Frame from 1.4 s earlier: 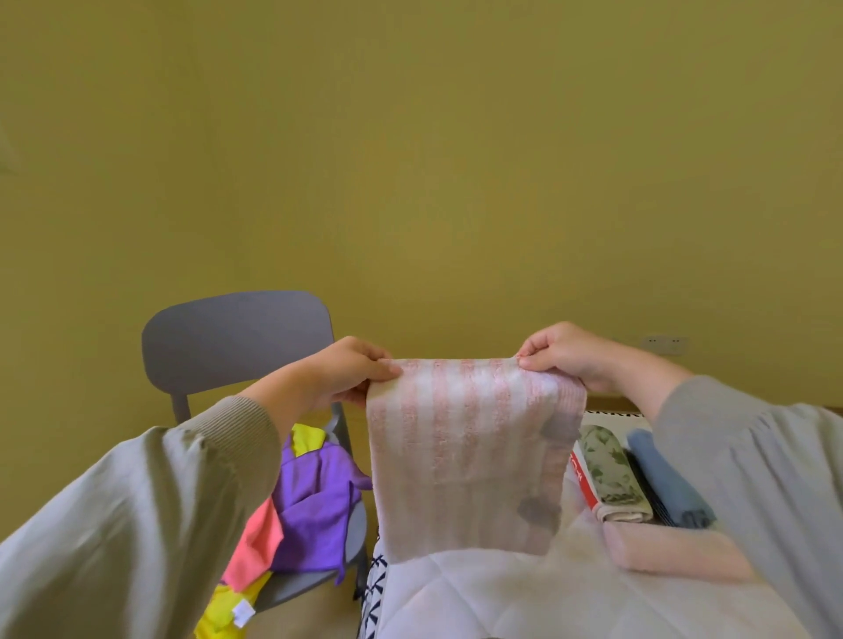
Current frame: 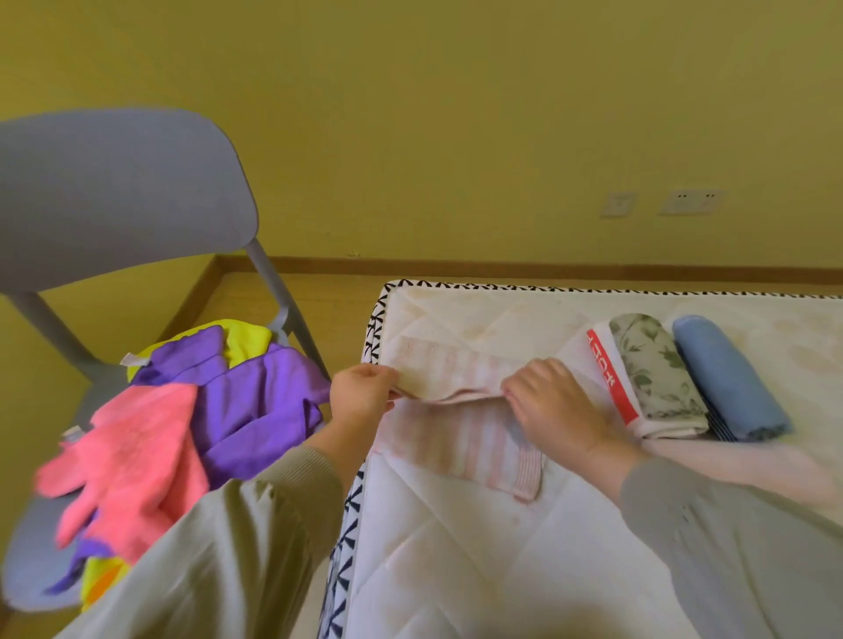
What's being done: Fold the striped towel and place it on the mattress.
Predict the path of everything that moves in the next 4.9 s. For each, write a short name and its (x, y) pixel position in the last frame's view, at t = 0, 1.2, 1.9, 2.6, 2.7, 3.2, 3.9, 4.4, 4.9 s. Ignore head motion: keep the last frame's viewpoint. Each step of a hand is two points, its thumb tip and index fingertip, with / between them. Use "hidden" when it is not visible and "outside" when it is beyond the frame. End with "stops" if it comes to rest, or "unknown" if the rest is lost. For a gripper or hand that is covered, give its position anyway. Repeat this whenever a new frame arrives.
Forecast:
pink and white striped towel: (454, 415) (464, 427) (466, 425) (463, 426) (463, 425) (469, 415) (491, 359) (360, 314) hidden
left hand: (392, 373)/(396, 376) (431, 380)/(438, 346) (444, 398)/(430, 360) (424, 402)/(403, 360) (410, 404)/(388, 365) (412, 392)/(409, 386) (413, 262)/(448, 248) (228, 1)/(226, 40) unknown
right hand: (525, 401)/(519, 401) (489, 385)/(492, 349) (495, 407)/(510, 372) (532, 394)/(539, 376) (528, 393)/(534, 381) (500, 412)/(530, 362) (529, 286)/(532, 256) (546, 140)/(573, 83) unknown

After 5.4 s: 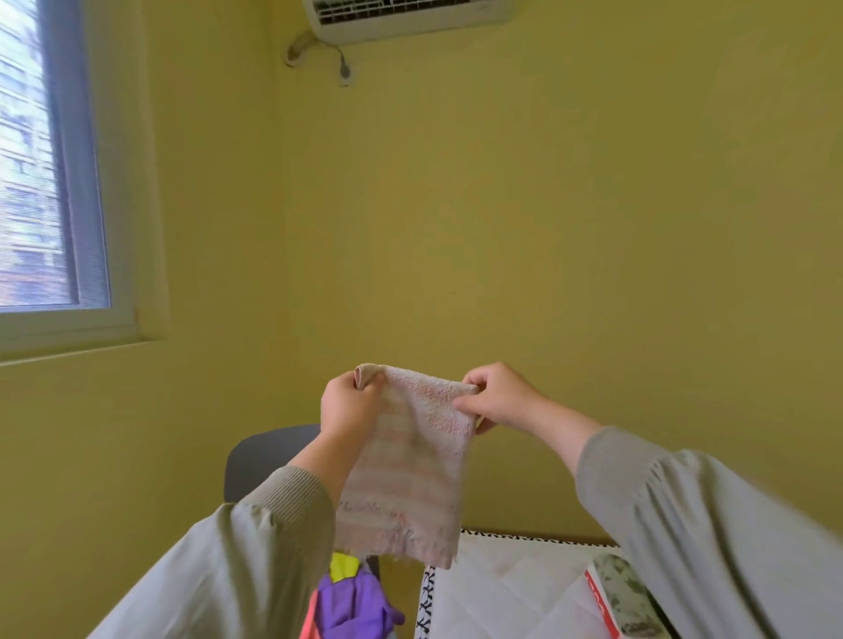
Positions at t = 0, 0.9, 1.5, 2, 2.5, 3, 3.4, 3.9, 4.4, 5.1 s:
pink and white striped towel: (406, 465) (447, 470) (480, 567) outside outside outside outside outside outside outside
left hand: (374, 375)/(364, 395) (403, 401)/(408, 415) (435, 474)/(437, 493) (458, 577)/(452, 597) (460, 630)/(454, 616) (464, 619)/(466, 614) (447, 628)/(455, 625) outside outside/(444, 618) outside/(487, 621)
right hand: (456, 403)/(463, 407) (476, 406)/(481, 387) (502, 514)/(493, 508) (513, 603)/(523, 611) (529, 626)/(532, 632) (534, 631)/(530, 627) outside/(528, 638) outside outside outside

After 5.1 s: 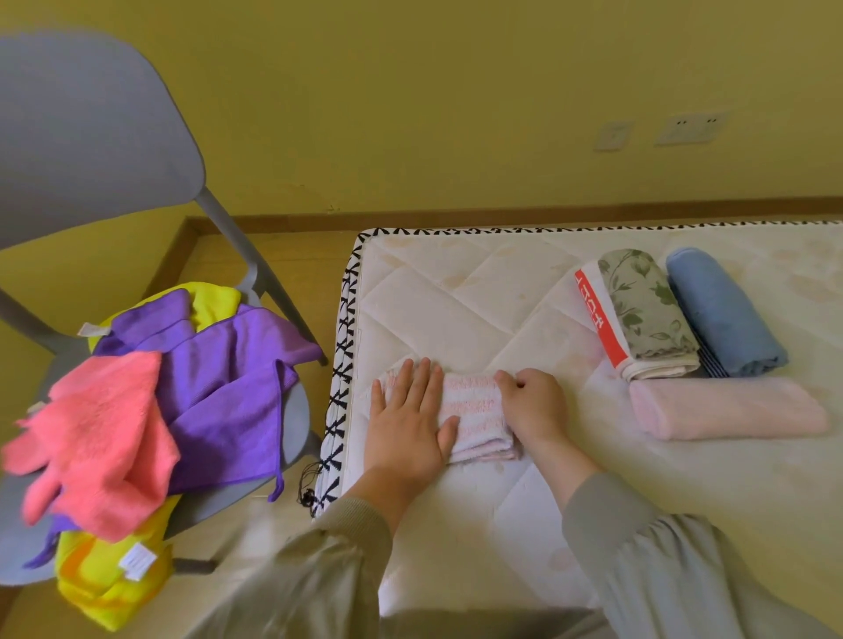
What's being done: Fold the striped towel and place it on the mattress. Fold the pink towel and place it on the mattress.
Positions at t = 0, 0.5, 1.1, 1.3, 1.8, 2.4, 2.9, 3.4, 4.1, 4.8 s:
pink and white striped towel: (457, 412) (454, 414) (449, 415) (455, 415) (520, 405) (521, 353) (549, 328) (563, 324) stops
bright coral pink towel: (99, 445) (99, 445) (99, 445) (99, 445) (99, 445) (99, 445) (99, 445) (99, 445) (99, 445) (121, 410)
left hand: (453, 413)/(434, 359) (439, 408)/(436, 362) (418, 405)/(373, 361) (419, 395)/(400, 391) (456, 403)/(448, 418) (503, 369)/(503, 362) (523, 338)/(507, 329) (529, 348)/(511, 322) (478, 381)/(482, 365) (140, 424)/(157, 397)
right hand: (504, 373)/(516, 402) (466, 415)/(470, 371) (489, 411)/(505, 382) (494, 413)/(495, 412) (536, 403)/(540, 422) (556, 343)/(547, 354) (587, 345)/(577, 356) (589, 354)/(588, 364) (576, 380)/(540, 400) (273, 386)/(266, 410)

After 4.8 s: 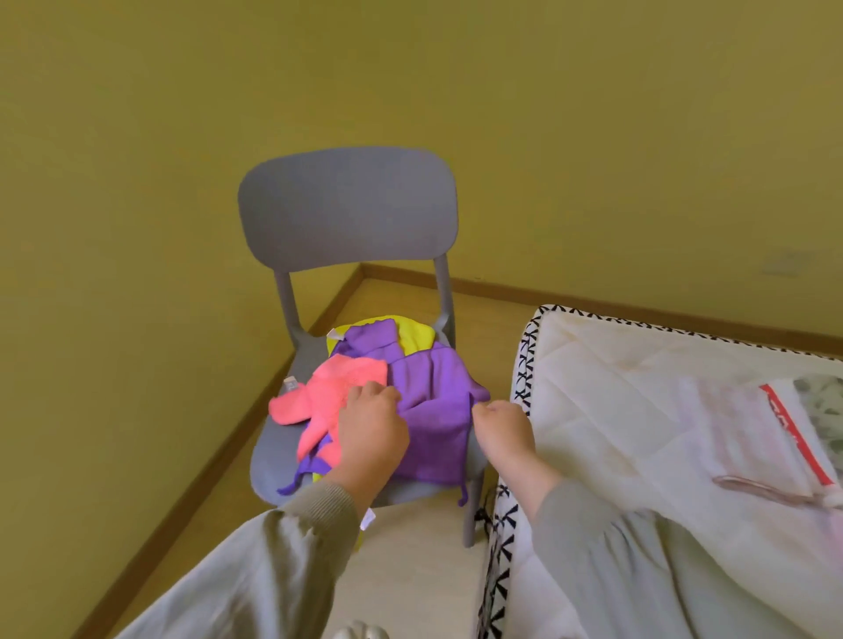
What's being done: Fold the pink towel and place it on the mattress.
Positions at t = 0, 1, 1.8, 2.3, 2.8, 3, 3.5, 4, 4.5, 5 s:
bright coral pink towel: (329, 399) (477, 311) (609, 431) (675, 418) (580, 372) (614, 339) (635, 343) (601, 485) (578, 511) (591, 416)
left hand: (387, 411)/(394, 395) (418, 169)/(432, 196) (658, 221)/(681, 209) (699, 199)/(768, 230) (526, 200)/(525, 219) (415, 196)/(439, 220) (524, 78)/(542, 120) (503, 312)/(503, 340) (504, 378)/(515, 381) (523, 287)/(534, 283)
right hand: (482, 411)/(483, 427) (515, 337)/(538, 249) (829, 103)/outside outside outside outside outside (819, 335)/(824, 358) (718, 412)/(704, 407) (732, 301)/(732, 303)

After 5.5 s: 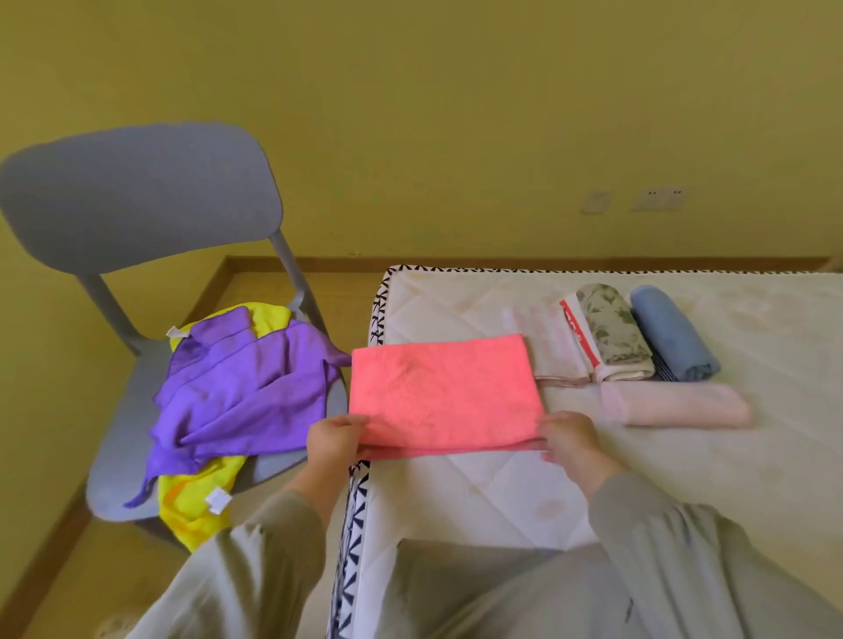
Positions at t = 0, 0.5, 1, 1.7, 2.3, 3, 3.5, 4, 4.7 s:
bright coral pink towel: (445, 397) (445, 398) (444, 408) (450, 431) (449, 432) (454, 412) (452, 379) (436, 343) (451, 366)
left hand: (361, 429)/(369, 421) (356, 446)/(369, 438) (343, 431)/(338, 417) (452, 415)/(447, 381) (451, 419)/(446, 382) (434, 395)/(431, 369) (428, 287)/(431, 281) (374, 170)/(348, 212) (341, 260)/(369, 281)
right hand: (536, 426)/(534, 422) (541, 434)/(544, 440) (528, 441)/(534, 436) (515, 389)/(518, 406) (533, 384)/(530, 406) (496, 364)/(494, 371) (444, 307)/(480, 311) (477, 256)/(539, 251) (539, 279)/(519, 284)

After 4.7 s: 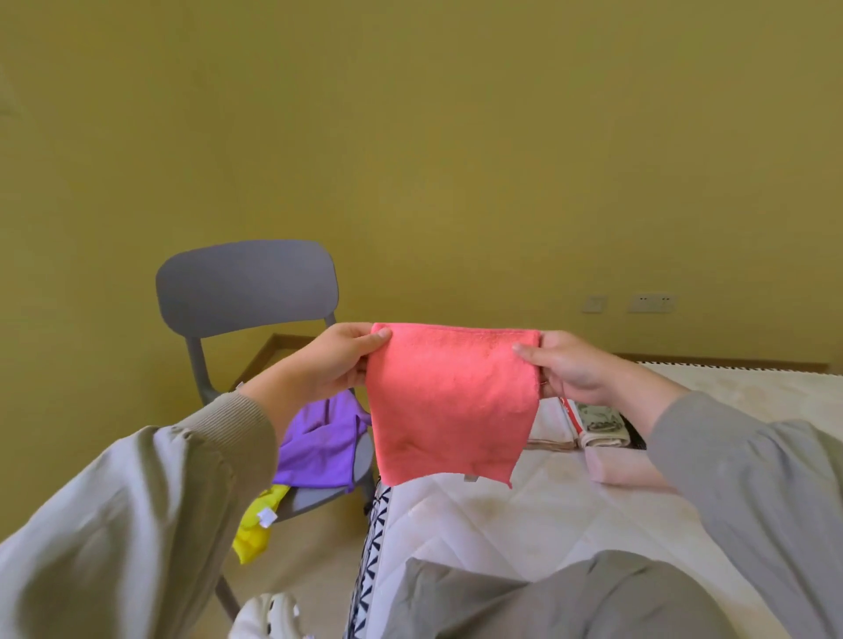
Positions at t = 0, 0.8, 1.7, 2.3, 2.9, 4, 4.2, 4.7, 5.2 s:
bright coral pink towel: (452, 401) (447, 455) (452, 466) (449, 469) (448, 478) (449, 453) (453, 444) (452, 436) (459, 487)
left hand: (389, 331)/(404, 344) (398, 401)/(409, 396) (400, 483)/(411, 473) (404, 469)/(413, 459) (438, 472)/(432, 440) (447, 443)/(442, 405) (447, 440)/(446, 434) (441, 411)/(444, 409) (412, 475)/(417, 472)
right hand: (508, 348)/(496, 351) (490, 399)/(484, 399) (508, 488)/(494, 480) (494, 457)/(486, 441) (458, 471)/(464, 446) (475, 436)/(465, 430) (469, 422)/(466, 417) (519, 410)/(469, 435) (489, 481)/(478, 471)

